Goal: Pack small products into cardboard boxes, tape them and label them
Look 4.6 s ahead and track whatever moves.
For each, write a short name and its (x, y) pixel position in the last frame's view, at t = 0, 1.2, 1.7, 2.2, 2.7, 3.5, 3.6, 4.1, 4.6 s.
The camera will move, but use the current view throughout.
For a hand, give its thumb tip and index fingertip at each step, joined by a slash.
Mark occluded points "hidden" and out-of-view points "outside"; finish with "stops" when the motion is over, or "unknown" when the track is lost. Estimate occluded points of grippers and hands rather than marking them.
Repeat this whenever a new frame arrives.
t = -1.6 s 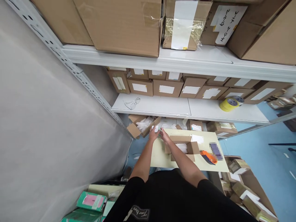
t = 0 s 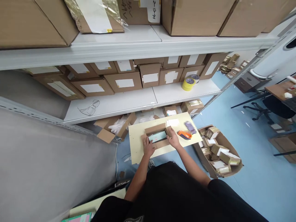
small brown cardboard shipping box: (158, 138) (167, 193) outside outside outside outside outside outside outside
mint green product box: (157, 137) (167, 191) outside outside outside outside outside outside outside
left hand: (154, 149)/(152, 141) (170, 207)/(168, 203) outside outside outside outside outside outside outside
right hand: (167, 136)/(168, 129) (172, 178)/(164, 172) outside outside outside outside outside outside outside

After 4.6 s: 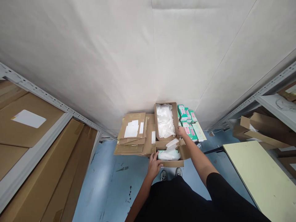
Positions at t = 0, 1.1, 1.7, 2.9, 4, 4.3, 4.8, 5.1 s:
small brown cardboard shipping box: (169, 154) (183, 147) (251, 164) (273, 173) (272, 169) (275, 172) (291, 194) (289, 195)
mint green product box: (168, 155) (181, 149) (248, 167) (271, 173) (275, 170) hidden hidden hidden
white foam padding pieces: (170, 152) (183, 146) (250, 163) (274, 173) (277, 170) hidden hidden hidden
left hand: (161, 165)/(163, 164) (176, 157)/(177, 157) (233, 167)/(233, 167) unknown
right hand: (177, 129)/(178, 130) (188, 149)/(185, 143) (267, 181)/(270, 173) (293, 196)/outside (277, 181)/(294, 193) (282, 184)/(293, 192) outside (292, 221)/outside

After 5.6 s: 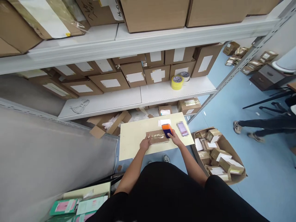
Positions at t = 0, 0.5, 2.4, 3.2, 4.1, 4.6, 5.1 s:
small brown cardboard shipping box: (157, 137) (156, 137) (155, 138) (155, 137) (157, 137) (142, 139) (134, 141)
orange and blue tape dispenser: (167, 130) (163, 135) (163, 135) (163, 135) (179, 132) (153, 138) (143, 140)
left hand: (152, 144)/(152, 137) (152, 144)/(152, 137) (137, 140)/(139, 140) (147, 138)/(146, 140) (149, 135)/(150, 137) (135, 138)/(135, 139) (131, 138)/(134, 137)
right hand: (168, 133)/(168, 130) (163, 140)/(162, 136) (162, 136)/(165, 133) (160, 135)/(165, 134) (176, 133)/(182, 131) (149, 138)/(156, 138) (138, 141)/(143, 140)

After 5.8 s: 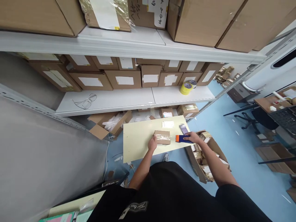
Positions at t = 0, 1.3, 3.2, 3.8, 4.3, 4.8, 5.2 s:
small brown cardboard shipping box: (162, 138) (161, 136) (149, 134) (149, 133) (149, 133) (151, 129) (156, 127)
orange and blue tape dispenser: (182, 139) (172, 136) (160, 134) (172, 136) stops
left hand: (155, 135)/(155, 135) (153, 134)/(150, 132) (145, 131)/(143, 131) (144, 130)/(143, 130) (144, 130)/(143, 130) (150, 137)/(146, 131) (159, 137)/(157, 131)
right hand: (183, 138)/(187, 139) (173, 135)/(176, 135) (159, 134)/(161, 134) (174, 142)/(173, 137) (155, 133)/(153, 131) (165, 131)/(164, 129) (171, 126)/(171, 124)

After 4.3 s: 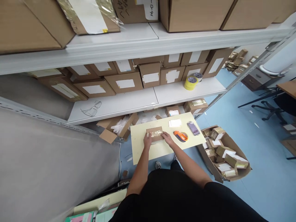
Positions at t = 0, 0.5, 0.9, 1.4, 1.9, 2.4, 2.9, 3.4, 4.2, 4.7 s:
small brown cardboard shipping box: (154, 134) (157, 130) (162, 128) stops
white shipping label: hidden hidden hidden hidden hidden (182, 119) (183, 118) (187, 117) (170, 119) (178, 125)
strip of white labels: (175, 123) (175, 123) (175, 123) (174, 124) (176, 123) (186, 121) (186, 120) (186, 119) (179, 122) (179, 122)
left hand: (150, 132)/(149, 131) (156, 138)/(152, 132) (166, 138)/(164, 131) (167, 137)/(164, 131) (169, 134)/(166, 128) (186, 117)/(182, 119) (186, 116)/(182, 117) unknown
right hand: (161, 133)/(159, 132) (171, 131)/(170, 129) (178, 125)/(178, 122) (178, 122)/(180, 122) (184, 121)/(184, 123) (196, 117)/(197, 121) (199, 117)/(200, 119) (196, 118)/(195, 117) (181, 124)/(180, 125) (185, 124)/(184, 126)

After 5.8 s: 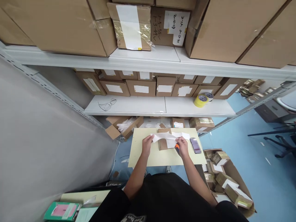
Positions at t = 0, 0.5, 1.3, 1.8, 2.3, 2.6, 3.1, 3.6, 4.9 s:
small brown cardboard shipping box: (166, 139) (166, 139) (166, 139) (166, 139) (166, 139) (166, 137) (165, 137) (165, 137) (157, 137)
white shipping label: (160, 137) (138, 136) (141, 140) (161, 140) (165, 141) (166, 141) (166, 140) (166, 140) hidden
label backing paper: (171, 138) (121, 140) hidden hidden hidden hidden hidden hidden hidden
left hand: (154, 135)/(155, 136) (121, 143)/(124, 142) (145, 146)/(145, 144) (161, 145)/(157, 146) (162, 146)/(160, 147) (162, 146)/(161, 146) (162, 147)/(161, 146) (163, 146)/(160, 145) (157, 145)/(154, 141)
right hand: (176, 139)/(179, 143) (137, 135)/(141, 135) (145, 141)/(146, 144) (165, 143)/(165, 146) (168, 146)/(168, 142) (168, 145)/(169, 143) (168, 146)/(169, 143) (167, 145)/(171, 146) (160, 144)/(162, 145)

